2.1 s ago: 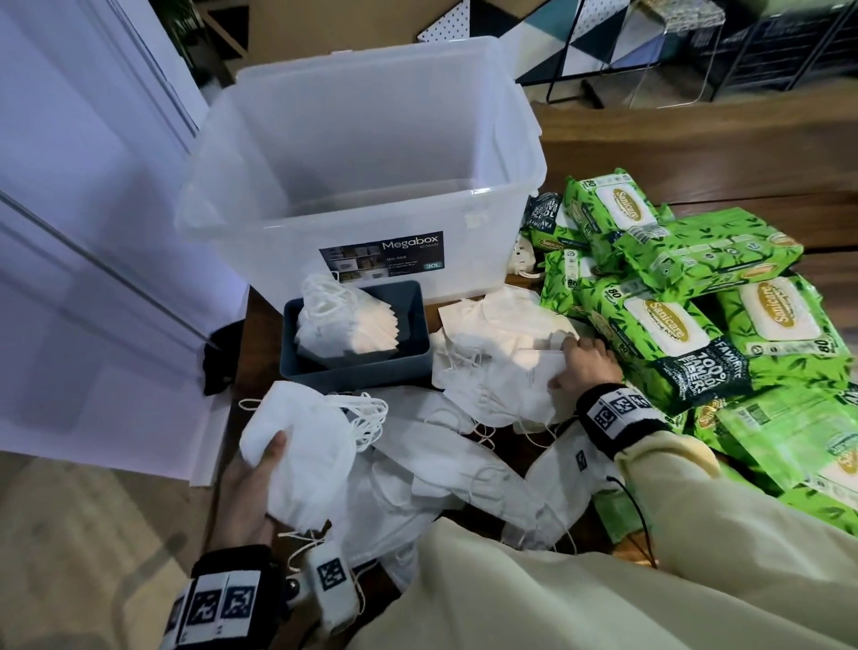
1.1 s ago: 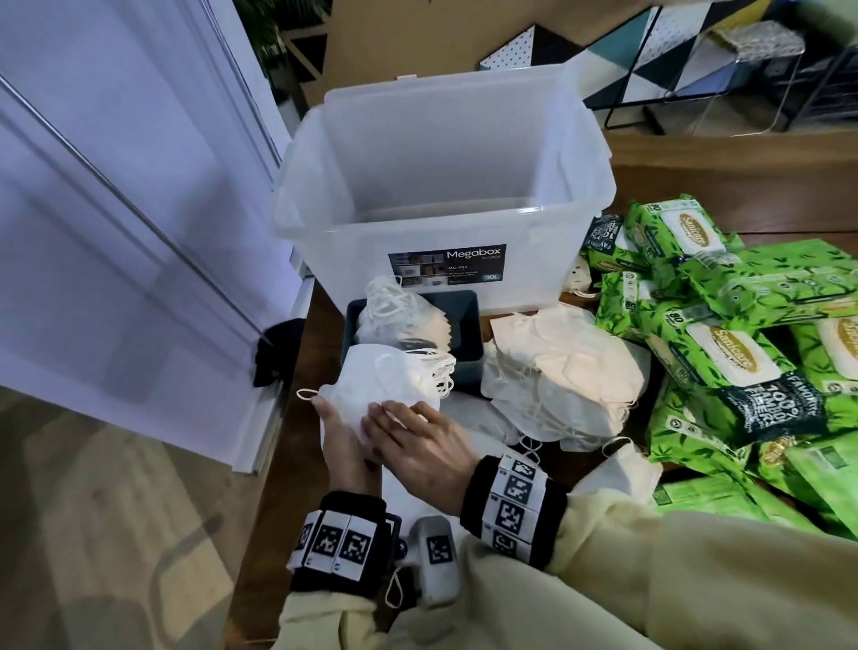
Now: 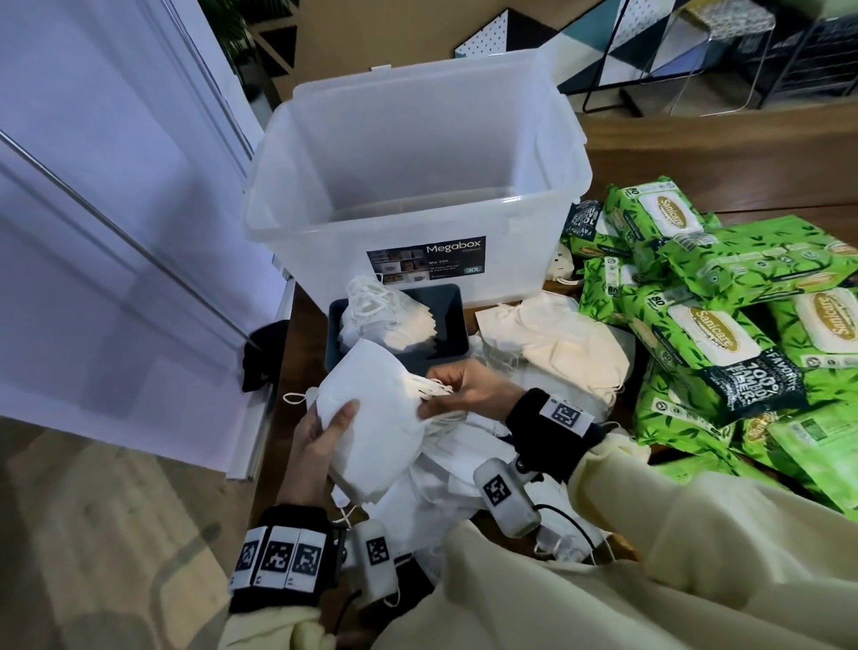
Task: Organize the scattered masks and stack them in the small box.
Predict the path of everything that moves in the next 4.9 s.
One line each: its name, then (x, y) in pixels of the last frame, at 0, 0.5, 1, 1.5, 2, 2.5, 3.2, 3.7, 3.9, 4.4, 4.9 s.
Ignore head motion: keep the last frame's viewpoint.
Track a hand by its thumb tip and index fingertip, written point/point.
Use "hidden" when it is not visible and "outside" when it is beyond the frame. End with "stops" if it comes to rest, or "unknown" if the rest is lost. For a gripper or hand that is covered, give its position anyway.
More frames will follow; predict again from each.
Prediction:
stack of white masks: (371, 418) (391, 427) (387, 422) (382, 421) (418, 428) (416, 419) (373, 423) (404, 404) (390, 380) (389, 389) (383, 387)
white folded mask: hidden (578, 357) (561, 375) (551, 385) (467, 373) (419, 409) hidden hidden hidden hidden hidden
white folded mask: hidden hidden hidden hidden hidden (550, 325) (544, 322) (547, 315) (449, 373) (398, 390) hidden
left hand: (360, 403)/(358, 392) (380, 413)/(373, 400) (378, 405)/(374, 392) (374, 402)/(369, 391) (409, 398)/(406, 389) (375, 388)/(389, 401) (354, 393)/(345, 385) (386, 374)/(378, 372) (391, 367)/(379, 360) (350, 380)/(347, 374) (365, 369)/(343, 377)
right hand: (421, 413)/(435, 401) (461, 416)/(465, 406) (570, 368)/(627, 342) (590, 388)/(598, 386) (517, 383)/(495, 367) (442, 446)/(418, 439) (564, 342)/(563, 311) (527, 370)/(525, 362) (465, 410)/(460, 398) (429, 412)/(447, 412) (395, 424)/(410, 438)

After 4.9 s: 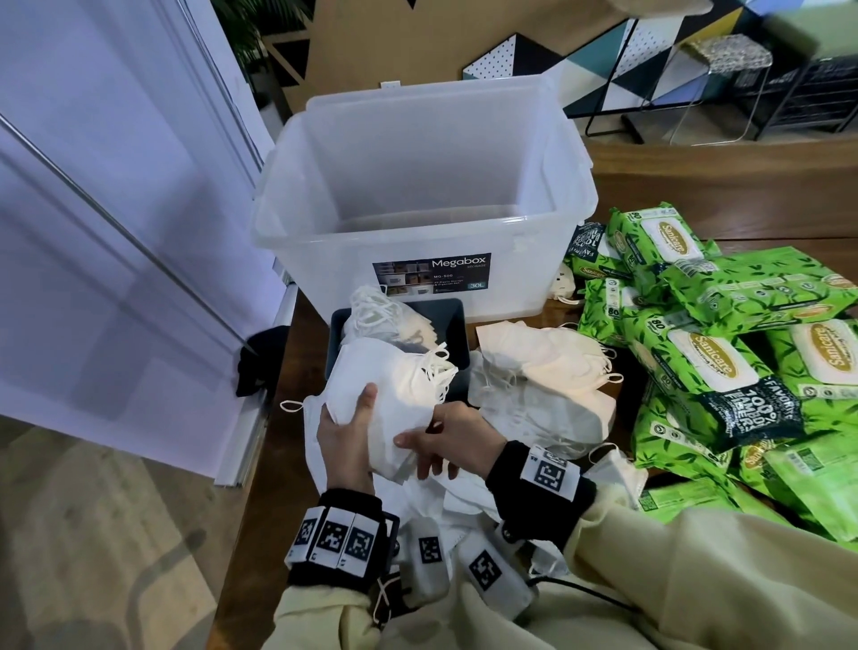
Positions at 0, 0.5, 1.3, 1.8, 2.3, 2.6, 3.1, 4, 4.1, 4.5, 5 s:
stack of white masks: (383, 399) (382, 414) (379, 432) (375, 434) (387, 430) (394, 420) (415, 414) (412, 424) (401, 422) (387, 409) (395, 414)
white folded mask: hidden hidden hidden (564, 363) (553, 388) (561, 389) (577, 391) (418, 418) hidden hidden hidden
left hand: (367, 381)/(343, 387) (381, 391)/(361, 383) (375, 410)/(363, 404) (372, 410)/(364, 404) (382, 405)/(377, 400) (387, 394)/(379, 387) (407, 390)/(396, 382) (412, 404)/(391, 388) (407, 399)/(380, 387) (390, 392)/(366, 386) (393, 391)/(372, 390)
right hand: (395, 438)/(409, 452) (400, 401)/(395, 399) (422, 405)/(418, 388) (520, 359)/(529, 355) (559, 387)/(608, 355) (598, 373)/(609, 366) (597, 338)/(603, 327) (430, 398)/(422, 348) (448, 399)/(437, 351) (450, 419)/(463, 426) (444, 393)/(443, 381)

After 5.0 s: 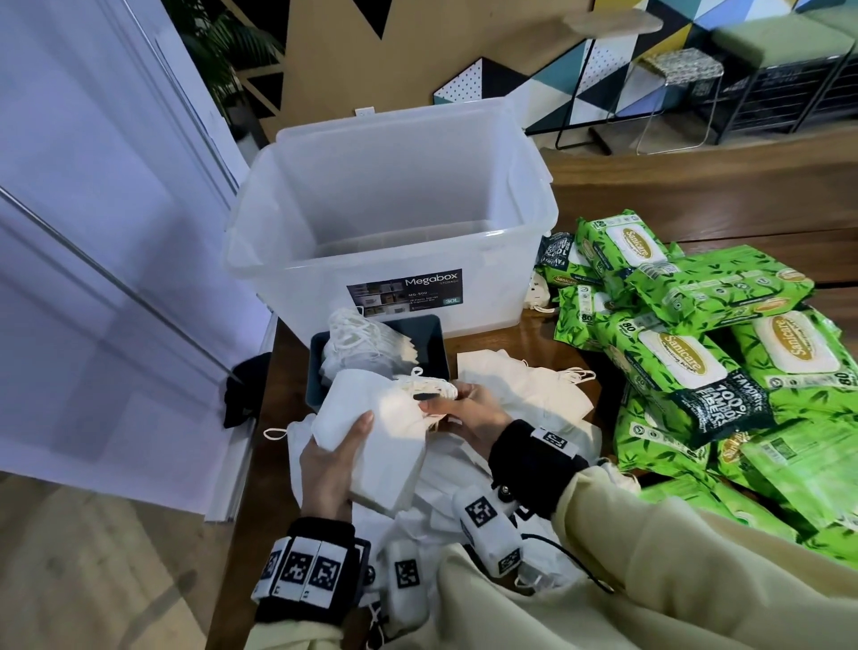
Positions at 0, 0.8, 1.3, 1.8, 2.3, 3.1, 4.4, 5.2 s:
stack of white masks: (375, 434) (371, 430) (379, 436) (374, 435) (384, 408) (342, 326) (356, 349) (362, 368)
left hand: (372, 411)/(352, 412) (369, 412)/(355, 405) (377, 418)/(359, 411) (372, 418)/(349, 409) (372, 391)/(355, 392) (325, 342)/(318, 315) (342, 361)/(313, 346) (396, 474)/(408, 473)
right hand: (423, 409)/(421, 398) (418, 403)/(423, 385) (439, 395)/(456, 360) (435, 403)/(451, 339) (396, 433)/(399, 419) (384, 354)/(366, 329) (385, 382)/(400, 347) (487, 430)/(499, 373)

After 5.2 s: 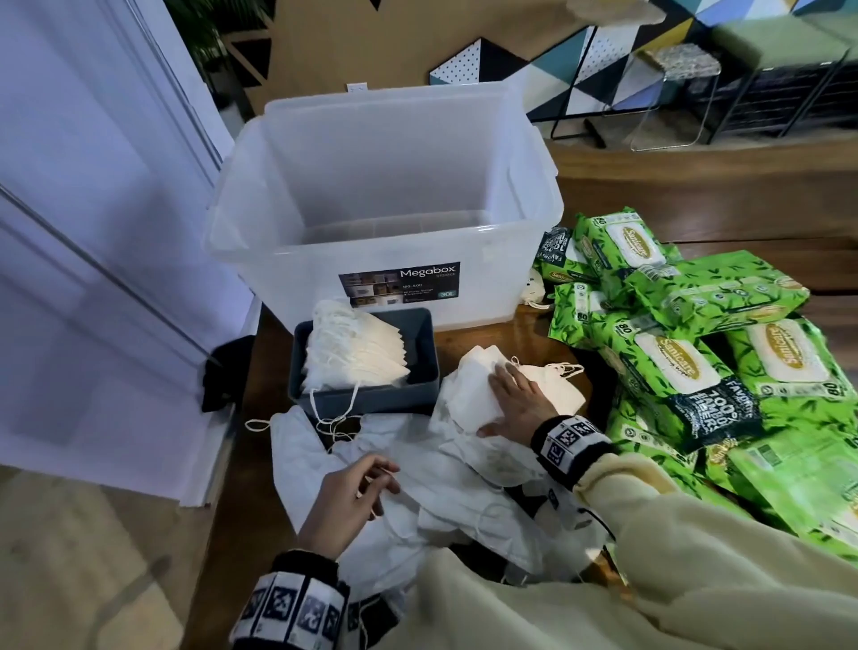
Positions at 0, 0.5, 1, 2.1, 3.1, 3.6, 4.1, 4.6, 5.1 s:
thin stack of white masks: (480, 395) (484, 441) (406, 450) (428, 471) (386, 444) (393, 432) (406, 468) (408, 481) (348, 452)
white folded mask: hidden (497, 384) (506, 408) (450, 466) hidden hidden hidden hidden hidden
white folded mask: hidden hidden hidden hidden (527, 414) (517, 456) (423, 466) (414, 481) hidden
left hand: (387, 475)/(400, 474) (467, 425)/(458, 378) (398, 448)/(392, 435) (415, 437)/(432, 437) (356, 453)/(360, 425) (363, 433)/(369, 406) (381, 448)/(401, 420) (381, 440)/(395, 430) (312, 444)/(322, 428)
right hand: (479, 429)/(492, 370) (511, 424)/(502, 383) (504, 421)/(510, 384) (423, 432)/(421, 413) (523, 449)/(542, 394) (503, 416)/(495, 403) (404, 427)/(395, 404) (391, 433)/(381, 409) (537, 434)/(550, 392)

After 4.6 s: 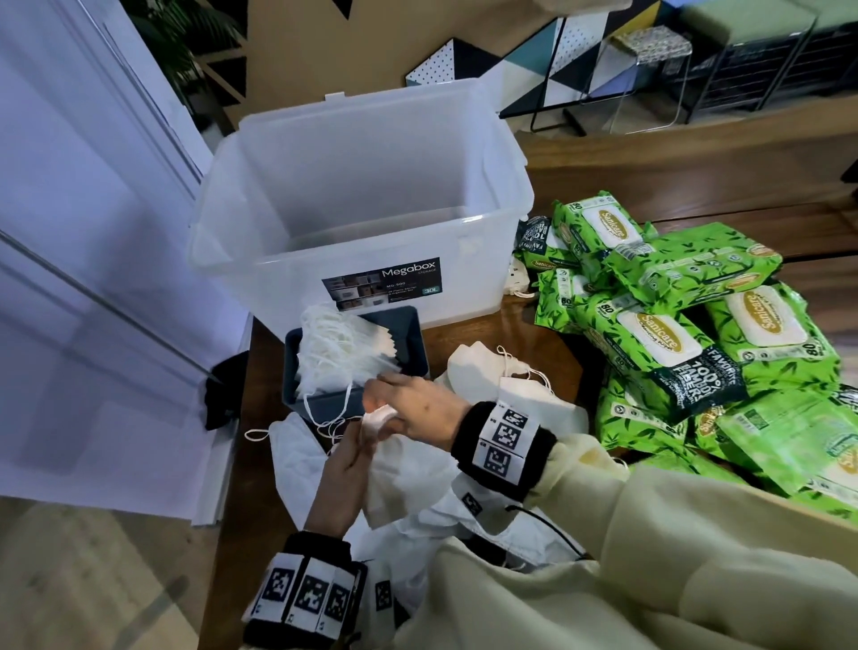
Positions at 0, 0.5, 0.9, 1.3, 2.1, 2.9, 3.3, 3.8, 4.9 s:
thin stack of white masks: (402, 472) (343, 449) (350, 430) (365, 418) (414, 453) (420, 480) (333, 477) (312, 467) (407, 449)
white folded mask: hidden (510, 414) (525, 402) (481, 397) (431, 450) (427, 480) hidden hidden hidden
white folded mask: hidden hidden hidden hidden hidden hidden (497, 434) (499, 436) (426, 444)
left hand: (373, 434)/(386, 424) (306, 444)/(316, 428) (312, 427)/(325, 392) (325, 411)/(347, 386) (390, 410)/(406, 384) (393, 452)/(401, 419) (307, 472)/(302, 444) (282, 462)/(275, 441) (374, 421)/(390, 395)
right hand: (382, 427)/(371, 404) (530, 418)/(540, 377) (531, 367)/(538, 354) (537, 389)/(505, 378) (403, 416)/(380, 404) (377, 434)/(375, 409) (530, 378)/(529, 374) (511, 440)/(522, 393) (401, 402)/(400, 383)

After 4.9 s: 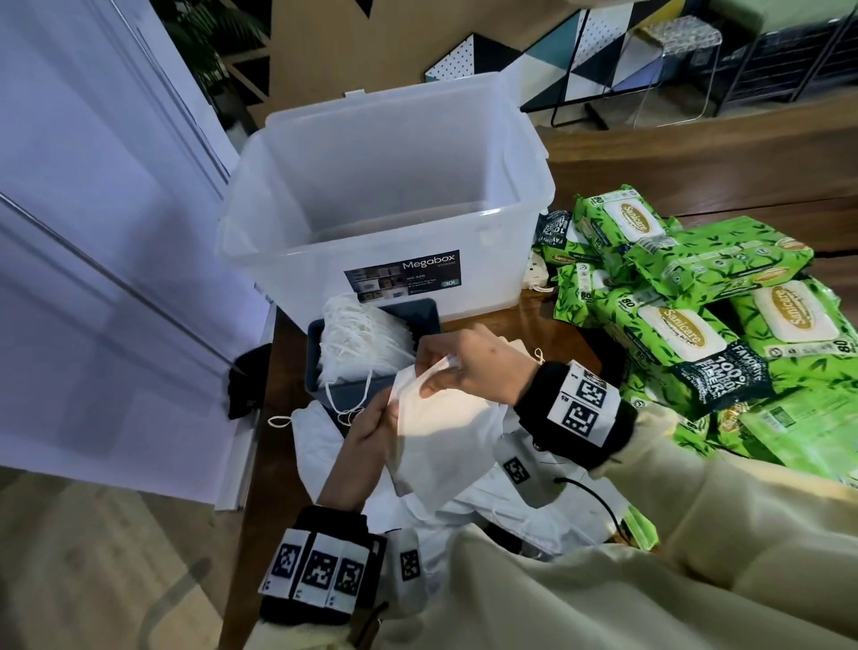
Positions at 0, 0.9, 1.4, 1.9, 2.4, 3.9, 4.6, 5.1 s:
thin stack of white masks: (426, 436) (367, 441) (369, 443) (346, 449) (276, 465) (241, 498) (200, 525) (211, 513)
loose pile of folded white masks: (516, 369) (516, 369) (519, 392) (525, 377) (515, 367) (539, 380) stops
loose pile of flat white masks: (449, 512) (449, 512) (449, 512) (449, 512) (449, 512) (388, 526) (365, 524) (363, 527)
left hand: (394, 408)/(410, 383) (346, 424)/(334, 407) (348, 424)/(342, 416) (319, 433)/(315, 419) (246, 451)/(247, 450) (208, 486)/(210, 490) (158, 517)/(158, 503) (170, 503)/(173, 497)
right hand: (421, 390)/(419, 372) (466, 437)/(474, 426) (568, 445)/(560, 407) (533, 435)/(522, 412) (509, 360)/(498, 344) (457, 506)/(436, 477) (410, 581)/(374, 505) (422, 545)/(397, 474)

